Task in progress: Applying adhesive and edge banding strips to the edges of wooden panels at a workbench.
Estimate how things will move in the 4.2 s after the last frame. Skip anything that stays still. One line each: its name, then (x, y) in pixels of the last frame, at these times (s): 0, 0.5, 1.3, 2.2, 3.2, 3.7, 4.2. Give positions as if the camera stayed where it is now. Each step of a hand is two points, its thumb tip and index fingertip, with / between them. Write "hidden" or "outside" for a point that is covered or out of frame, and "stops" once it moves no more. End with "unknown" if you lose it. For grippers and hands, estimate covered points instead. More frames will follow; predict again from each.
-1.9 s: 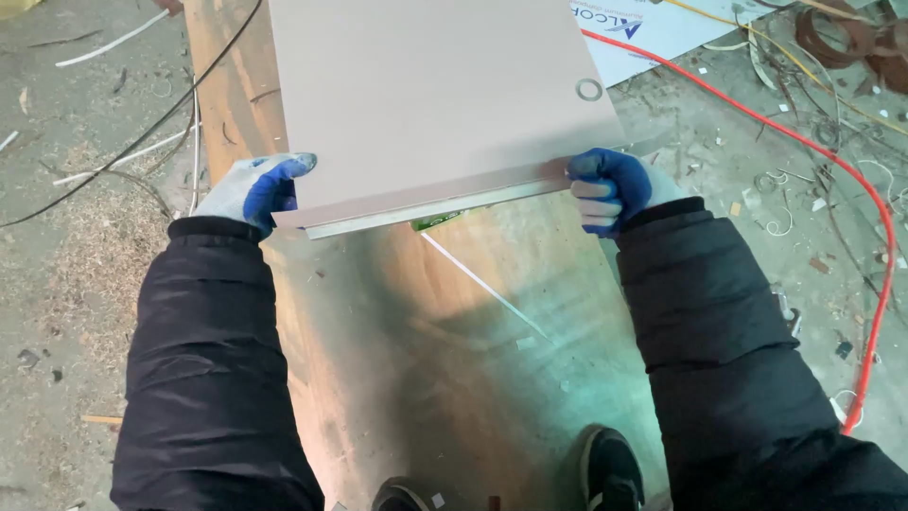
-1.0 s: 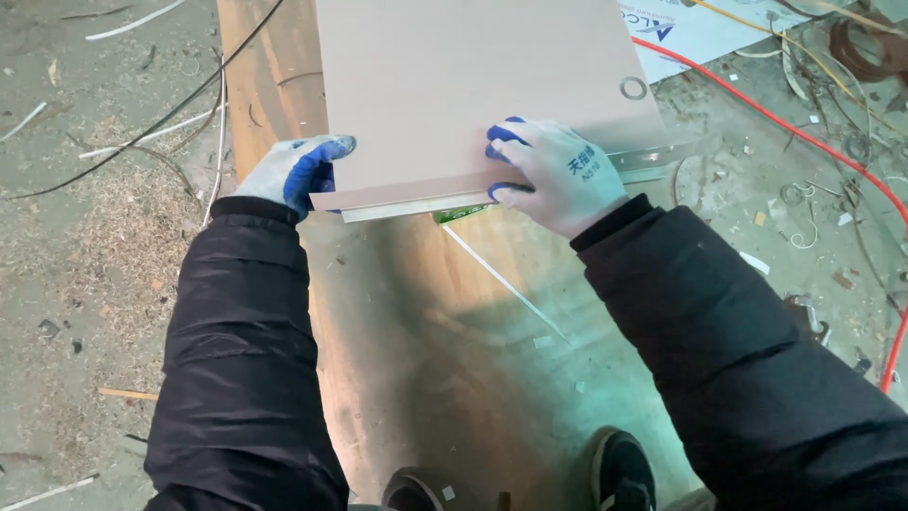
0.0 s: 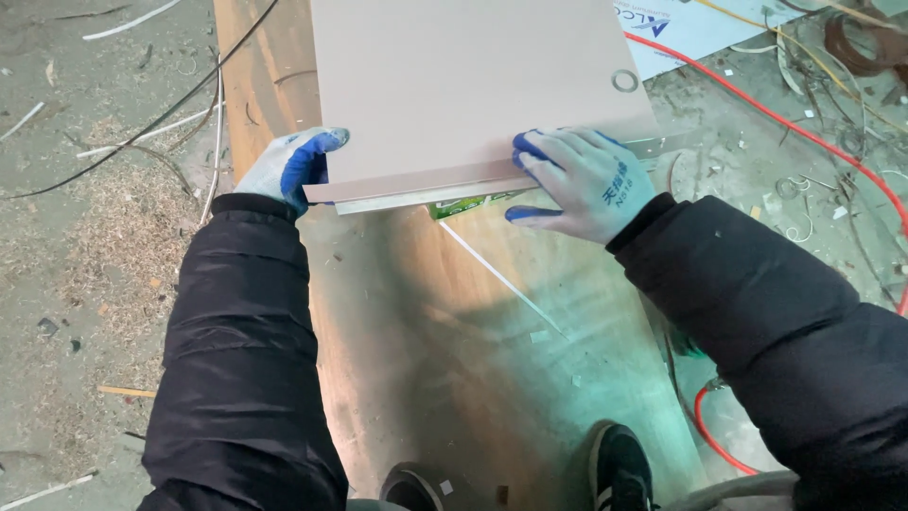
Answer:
grey-beige wooden panel with two holes and a white label: (475, 64) (460, 41) (460, 41) (460, 41) (423, 20) (446, 17) (450, 12)
long beige edge banding strip: (485, 170) (508, 169) (508, 169) (508, 169) (517, 172) (516, 186) (522, 175)
left hand: (342, 131)/(339, 130) (332, 130)/(270, 85) (164, 11)/outside outside (543, 96)/(608, 109) (553, 78)/(616, 93) (557, 80)/(619, 93)
right hand: (514, 218)/(522, 156) (695, 91)/(722, 53) (774, 8)/(750, 28) (857, 133)/(810, 163) (588, 151)/(604, 167) (560, 162)/(574, 173) (582, 157)/(603, 167)

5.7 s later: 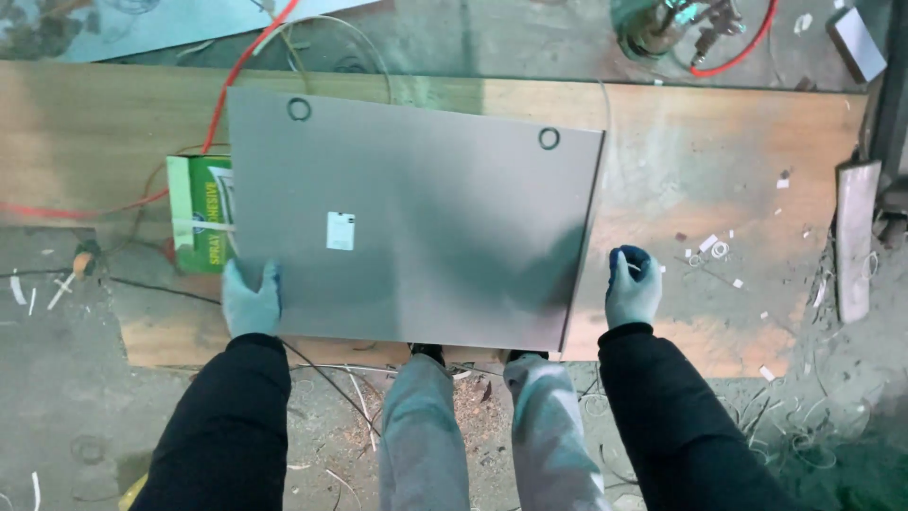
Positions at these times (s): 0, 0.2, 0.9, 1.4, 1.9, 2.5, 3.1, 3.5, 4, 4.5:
grey-beige wooden panel with two holes and a white label: (409, 227) (418, 222) (414, 226) (413, 227) (408, 236) (417, 245) (429, 266) (498, 324) hidden outside
long beige edge banding strip: (590, 227) (595, 220) (593, 229) (590, 232) (589, 238) (593, 238) (608, 253) (639, 271) hidden hidden
left hand: (271, 262)/(229, 257) (280, 251)/(249, 250) (279, 240)/(246, 247) (274, 243)/(237, 249) (231, 252)/(228, 267) (197, 282)/(209, 300) (212, 320)/(238, 362) (358, 455)/(330, 490) outside outside
right hand: (614, 252)/(621, 252) (585, 241)/(592, 250) (575, 248)/(588, 251) (578, 255)/(586, 256) (575, 258)/(581, 257) (564, 267)/(587, 256) (584, 319)/(592, 323) (600, 385)/(617, 360) outside outside

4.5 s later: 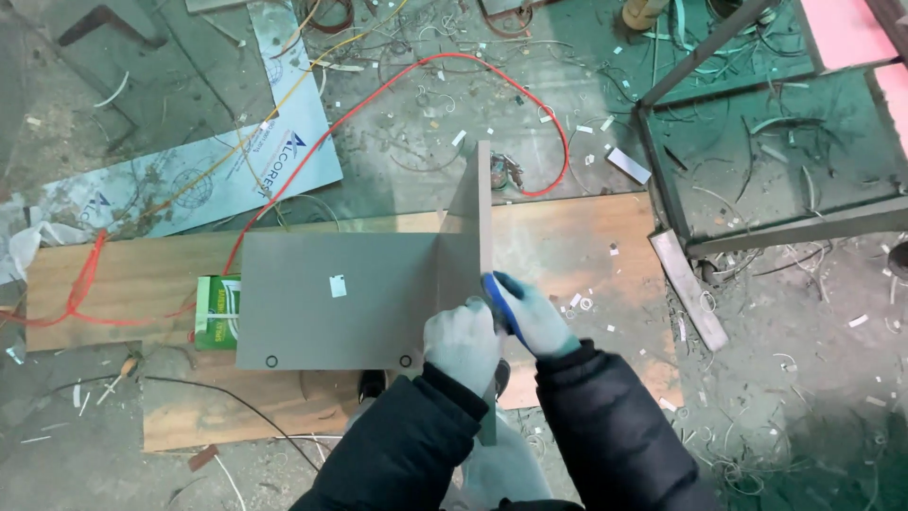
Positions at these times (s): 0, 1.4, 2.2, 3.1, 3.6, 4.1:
grey-beige wooden panel with two holes and a white label: (472, 291) (488, 284) hidden hidden (766, 430) outside
left hand: (493, 321)/(481, 327) (391, 334)/(387, 308) (396, 328)/(392, 295) (605, 387)/(590, 360) (816, 455)/(796, 429) outside
right hand: (484, 281)/(483, 279) (530, 300)/(544, 324) unknown

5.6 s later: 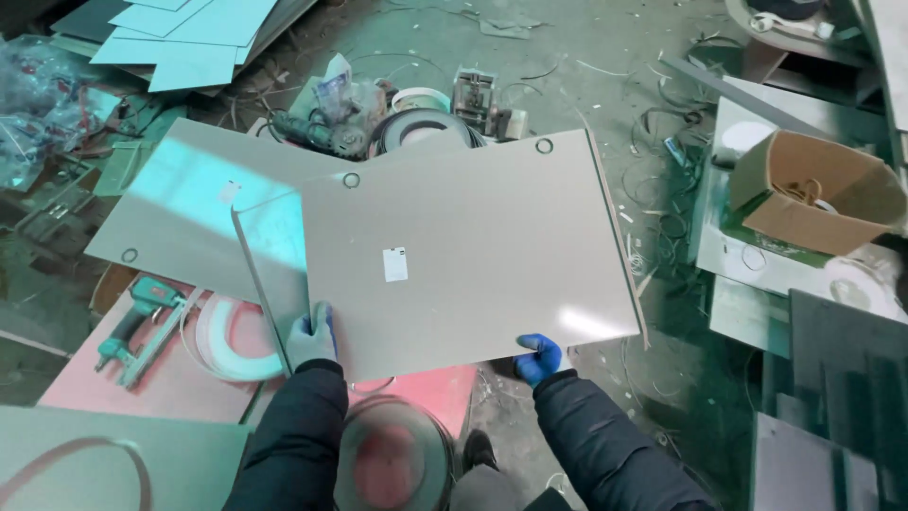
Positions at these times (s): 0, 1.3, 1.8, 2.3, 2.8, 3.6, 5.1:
grey-beige wooden panel with two holes and a white label: (468, 255) (415, 249) (420, 262) (441, 250) (449, 254) (436, 239) (436, 239)
long beige edge banding strip: (617, 230) (537, 224) (535, 237) (553, 213) (560, 217) hidden hidden
left hand: (328, 308)/(313, 318) (396, 318)/(355, 301) (365, 328)/(361, 351) (411, 333)/(412, 345) (288, 346)/(277, 344) (306, 333)/(300, 337) (304, 334)/(299, 335)
right hand: (520, 345)/(518, 342) (526, 296)/(515, 304) (547, 262)/(554, 253) (552, 232)/(559, 229) (566, 227)/(567, 226) (331, 314)/(314, 290) (305, 306)/(291, 306)

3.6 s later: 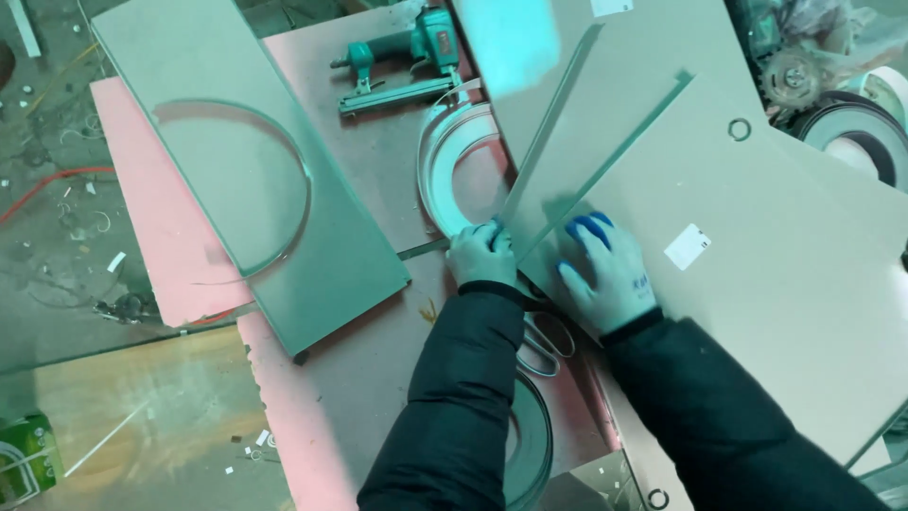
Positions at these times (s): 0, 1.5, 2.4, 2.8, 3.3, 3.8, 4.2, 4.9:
long beige edge banding strip: hidden hidden (825, 417) (847, 439) outside outside hidden hidden
curved grey-brown edge banding strip: (295, 149) (295, 149) (295, 149) (295, 149) (295, 149) (295, 149) (295, 149) (251, 137)
left hand: (506, 234)/(495, 226) (509, 241)/(500, 230) (777, 398)/(767, 337) (831, 490)/(811, 432) (823, 482)/(806, 421) (658, 464)/(621, 422) (363, 482)/(371, 474) outside
right hand: (562, 265)/(577, 225) (531, 205)/(518, 188) (864, 456)/(879, 450) (817, 450)/(813, 431) (821, 433)/(825, 417) (689, 460)/(688, 399) (484, 472)/(480, 437) (280, 259)/(276, 235)

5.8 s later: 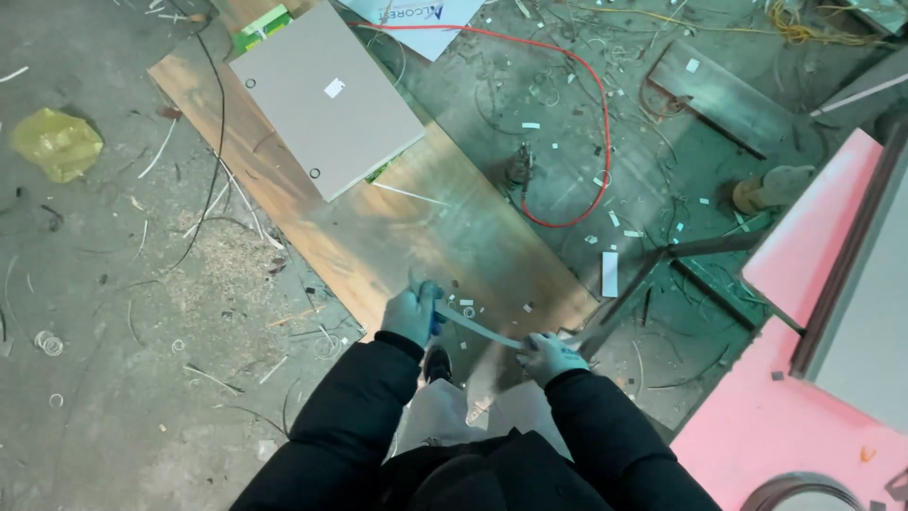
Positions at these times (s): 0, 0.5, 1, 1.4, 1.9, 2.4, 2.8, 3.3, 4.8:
curved grey-brown edge banding strip: (482, 331) (440, 238) (429, 224) (436, 235) (430, 226) stops
left hand: (439, 283)/(441, 302) (370, 243)/(364, 242) (379, 241)/(378, 239) (401, 253)/(401, 251) (364, 201)/(350, 193) (351, 200)/(328, 187) stops
right hand: (516, 357)/(523, 342) (520, 252)/(525, 245) (484, 213)/(486, 209) (478, 220)/(478, 214) (431, 186)/(424, 175) (377, 165)/(377, 163) (384, 156)/(382, 156) (398, 135)/(395, 135) (389, 152)/(389, 149)

